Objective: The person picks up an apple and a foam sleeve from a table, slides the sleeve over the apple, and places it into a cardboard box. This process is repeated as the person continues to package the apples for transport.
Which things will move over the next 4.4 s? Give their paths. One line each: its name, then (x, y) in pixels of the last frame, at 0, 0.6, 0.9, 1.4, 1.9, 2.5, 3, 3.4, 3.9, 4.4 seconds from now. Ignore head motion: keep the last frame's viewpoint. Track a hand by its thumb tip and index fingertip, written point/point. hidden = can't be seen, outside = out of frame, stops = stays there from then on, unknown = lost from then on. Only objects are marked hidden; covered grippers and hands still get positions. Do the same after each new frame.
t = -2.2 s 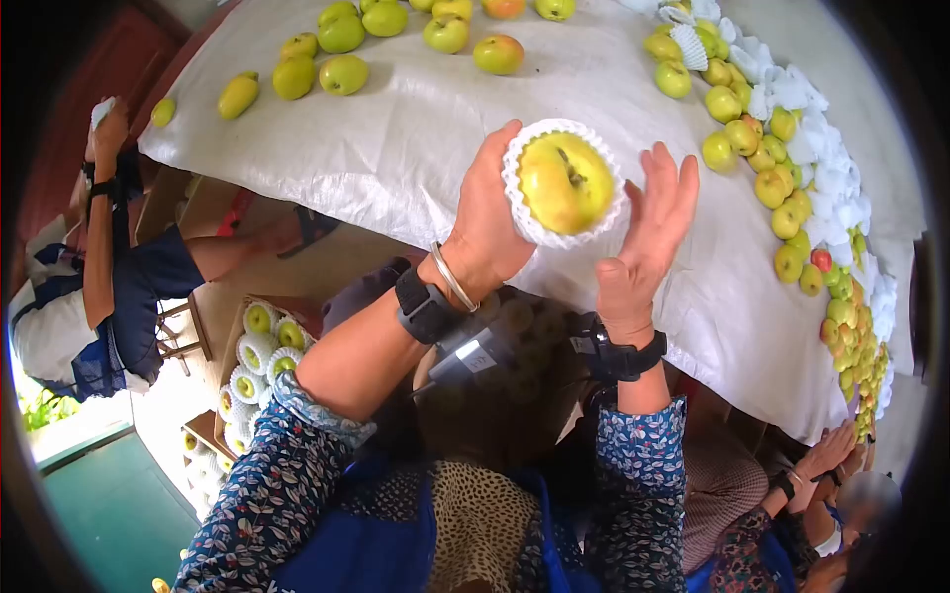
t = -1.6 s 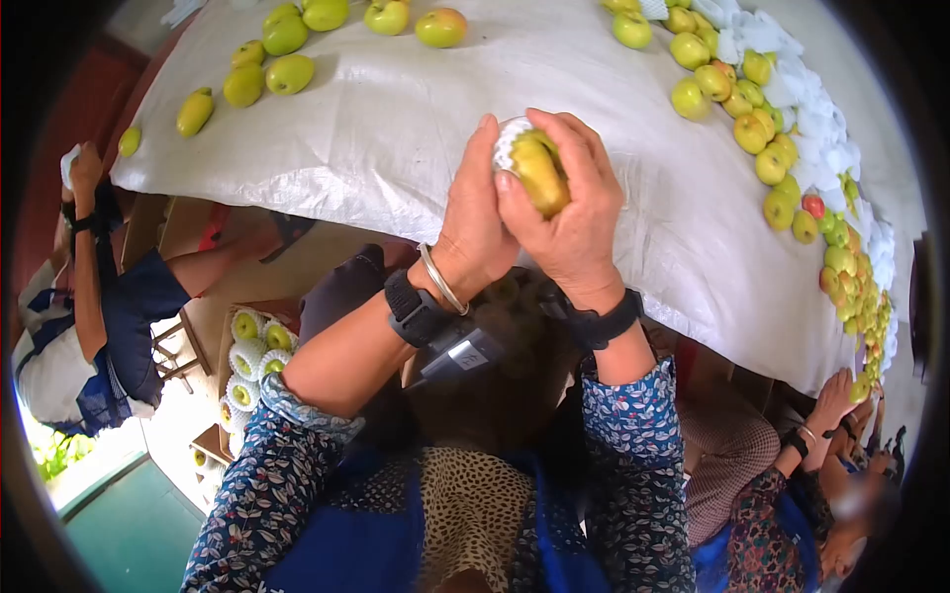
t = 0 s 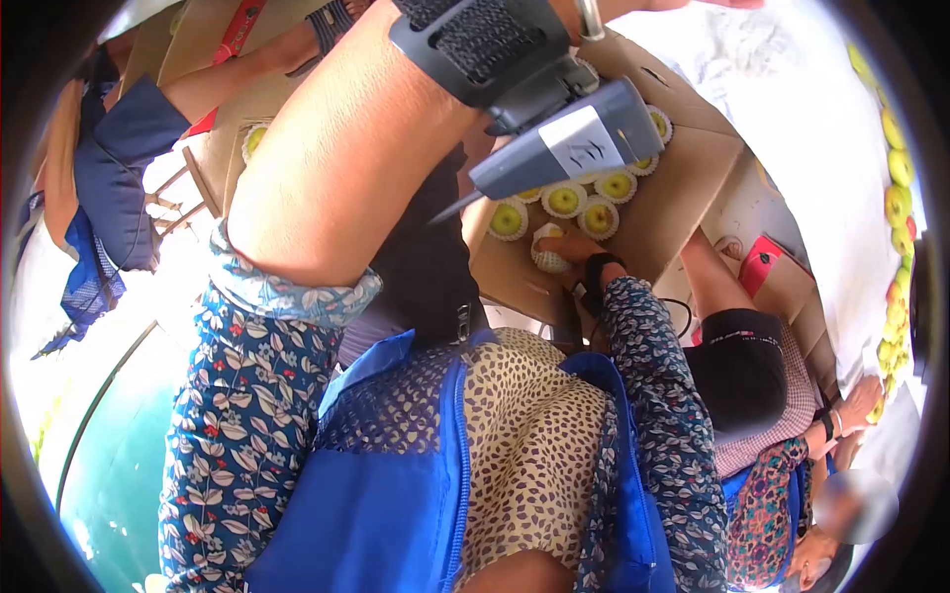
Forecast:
yellow apple in white foam net: (551, 248) (539, 240) (534, 236) (521, 236) hidden hidden hidden hidden hidden hidden
right hand: (537, 244)/(543, 227) (518, 225)/(560, 202) (526, 229)/(554, 200) (512, 227)/(544, 192) (522, 230)/(524, 210) (796, 96)/(771, 48) unknown

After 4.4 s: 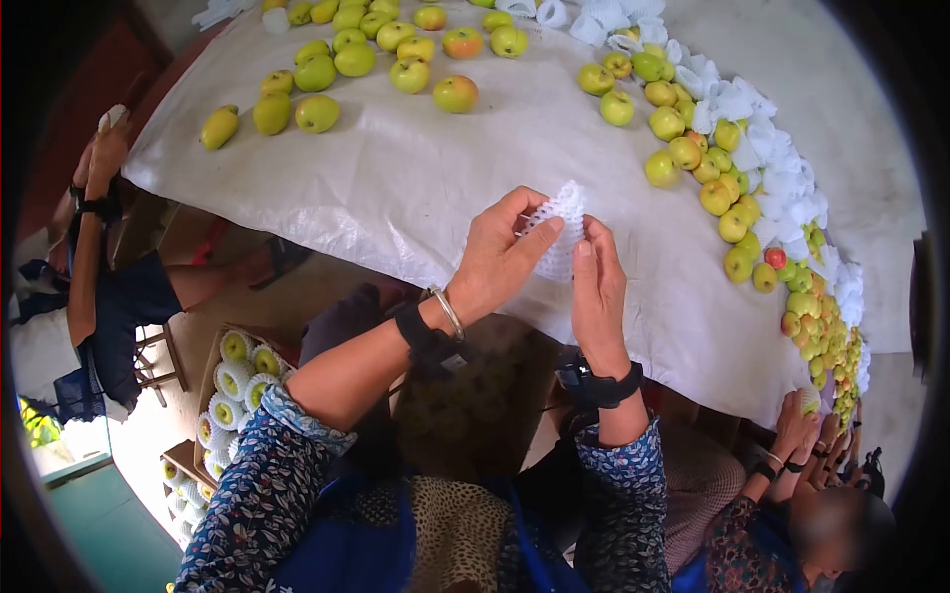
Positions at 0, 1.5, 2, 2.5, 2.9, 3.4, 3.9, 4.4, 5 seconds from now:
white foam net sleeve: (557, 231) (569, 230) (537, 218) (528, 249) (567, 253) (572, 292) (526, 249) (570, 230) (547, 200)
left hand: (558, 227)/(558, 217) (565, 217)/(551, 212) (510, 165)/(523, 187) (553, 222)/(543, 214) (536, 196)/(534, 183) (553, 206)/(547, 201) (532, 167)/(503, 196) (495, 137)/(513, 157) (553, 198)/(568, 207)
right hand: (575, 242)/(581, 225) (582, 224)/(576, 228) (635, 220)/(614, 215) (579, 230)/(561, 232) (590, 235)/(595, 227) (561, 261)/(598, 202) (513, 287)/(519, 293) (573, 263)/(542, 283) (624, 223)/(587, 218)

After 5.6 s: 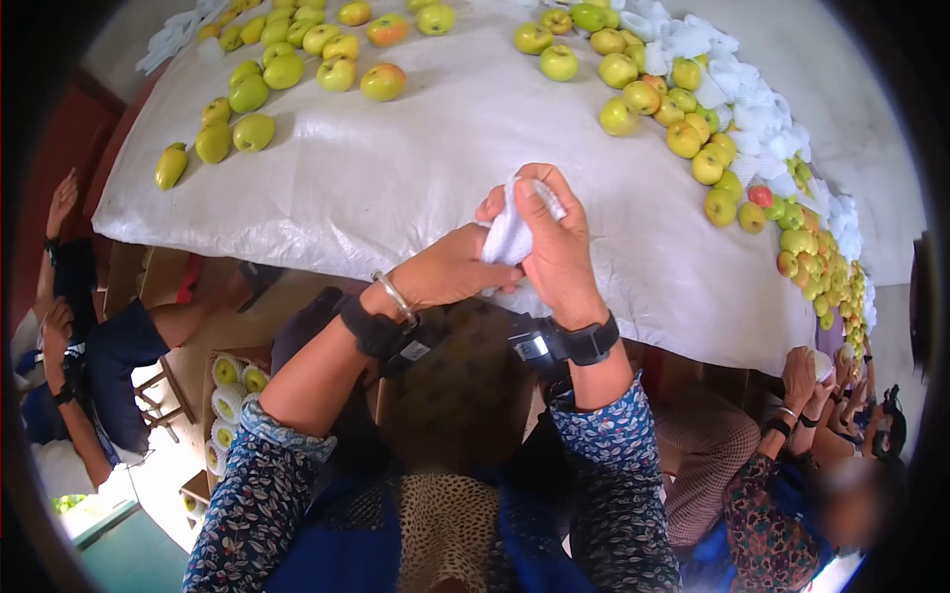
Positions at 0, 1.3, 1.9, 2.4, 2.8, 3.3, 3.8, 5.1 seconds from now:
white foam net sleeve: (512, 227) (502, 203) (447, 170) (455, 176) (465, 162) (441, 149) (399, 151) (419, 137)
yellow-green apple: (617, 116) (617, 116) (623, 112) (585, 157) (556, 176) (493, 177) (465, 165) (458, 162)
left hand: (519, 277)/(519, 277) (503, 210)/(511, 203) (438, 171)/(424, 153) (437, 172)/(440, 158) (440, 162)/(451, 141) (413, 152)/(432, 139) (368, 144)/(366, 128) (412, 172)/(409, 164)
right hand: (522, 184)/(506, 174) (553, 163)/(508, 155) (600, 109)/(636, 102) (607, 152)/(567, 135) (598, 162)/(534, 154) (540, 153)/(481, 152) (506, 144)/(452, 138) (421, 178)/(492, 118)

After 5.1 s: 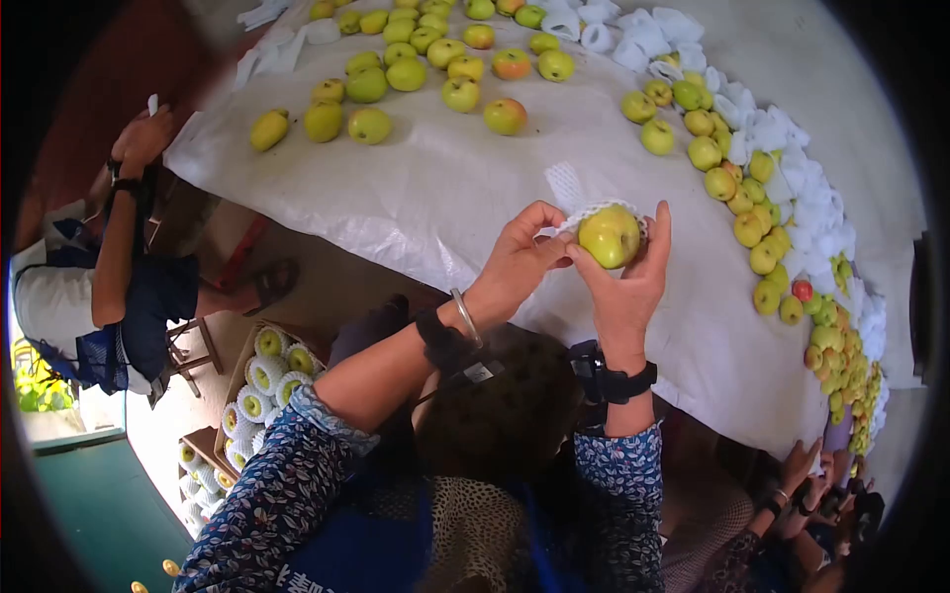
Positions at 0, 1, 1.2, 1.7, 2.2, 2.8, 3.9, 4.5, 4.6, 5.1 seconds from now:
white foam net sleeve: (582, 205) (585, 195) (564, 188) (593, 202) (574, 211) (576, 222) (618, 252) (601, 271) (599, 274) (597, 257)
yellow-green apple: (609, 237) (575, 233) (572, 222) (597, 234) (576, 229) (575, 222) (613, 234) (599, 257) (598, 266) (606, 257)
left hand: (569, 237)/(566, 228) (578, 250)/(568, 182) (561, 217)/(561, 181) (570, 203)/(603, 214) (556, 215)/(585, 206) (579, 237)/(556, 193) (546, 179)/(555, 173) (587, 217)/(609, 225) (585, 215)/(614, 227) (572, 205)/(619, 214)
right hand: (577, 245)/(647, 206) (597, 249)/(605, 236) (585, 253)/(612, 231) (623, 240)/(627, 222) (600, 254)/(610, 244) (563, 268)/(609, 226) (595, 256)/(633, 232) (587, 274)/(617, 238) (596, 274)/(624, 236) (689, 288)/(712, 250)

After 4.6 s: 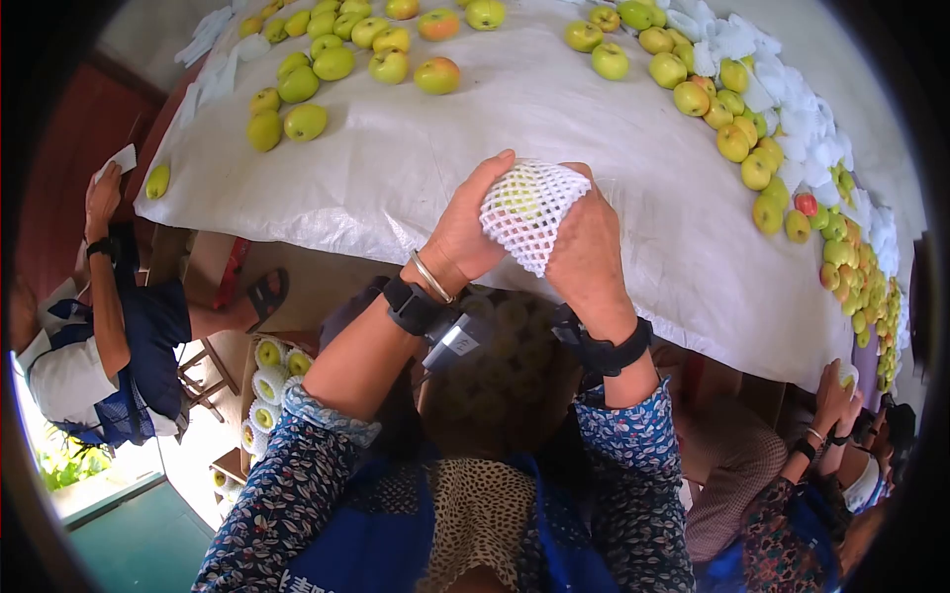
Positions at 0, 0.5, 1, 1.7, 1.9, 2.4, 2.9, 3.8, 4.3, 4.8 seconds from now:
white foam net sleeve: (531, 212) (522, 193) (541, 203) (550, 222) (547, 222) (545, 223) (559, 222) (521, 186) (555, 201) (547, 187)
yellow-green apple: (517, 200) (515, 187) (522, 197) (533, 215) (527, 215) (526, 212) (544, 214) (516, 188) (540, 209) (530, 199)
left hand: (500, 152)/(538, 158) (478, 143)/(537, 141) (495, 148)/(533, 151) (509, 172)/(534, 174) (507, 167)/(532, 171) (503, 164)/(523, 172) (536, 166)/(554, 176) (474, 143)/(526, 140) (517, 165)/(548, 163) (497, 156)/(527, 156)
right hand: (526, 213)/(550, 165) (625, 200)/(648, 152) (563, 221)/(577, 192) (537, 225)/(552, 189) (535, 228)/(548, 192) (531, 229)/(545, 191) (537, 231)/(576, 193) (514, 251)/(612, 130) (553, 174)/(546, 148) (561, 165)/(569, 132)

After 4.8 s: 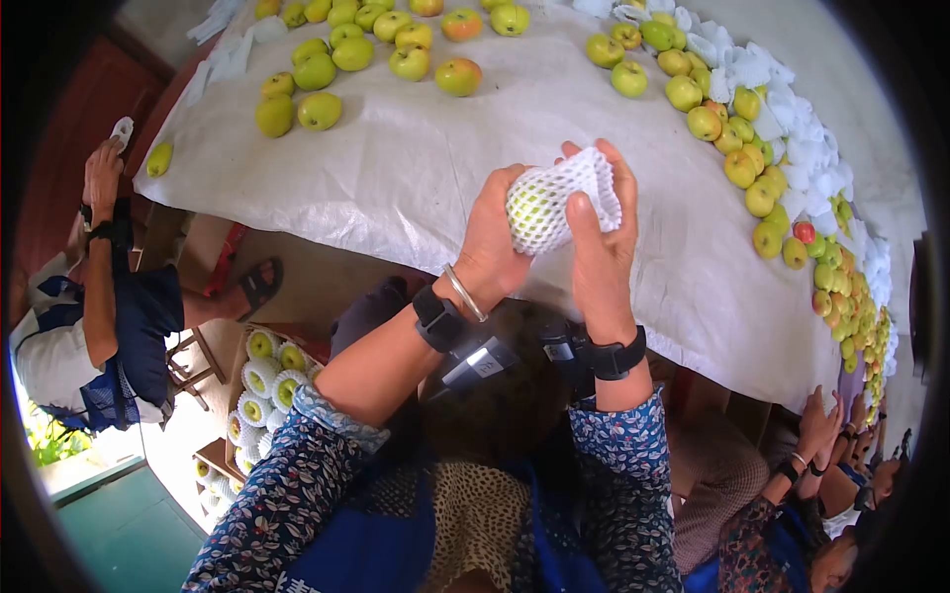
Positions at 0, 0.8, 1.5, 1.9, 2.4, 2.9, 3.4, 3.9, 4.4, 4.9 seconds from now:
white foam net sleeve: (561, 202) (561, 206) (567, 209) (562, 216) (564, 222) (573, 240) (556, 212) (548, 209) (512, 179) (521, 193)
yellow-green apple: (540, 212) (533, 209) (541, 218) (548, 224) (564, 222) (580, 235) (560, 203) (554, 206) (515, 170) (521, 188)
left hand: (512, 166)/(541, 169) (517, 154)/(548, 169) (539, 168)/(556, 175) (541, 179)/(561, 186) (563, 186)/(571, 183) (556, 187)/(591, 166) (525, 167)/(544, 155) (519, 168)/(552, 151) (464, 141)/(509, 139) (484, 156)/(529, 165)
right hand: (583, 183)/(589, 151) (602, 210)/(593, 200) (589, 213)/(598, 170) (559, 219)/(570, 181) (570, 221)/(571, 181) (614, 200)/(599, 181) (612, 189)/(593, 180) (600, 202)/(585, 187) (576, 206)/(572, 191) (554, 220)/(560, 205)

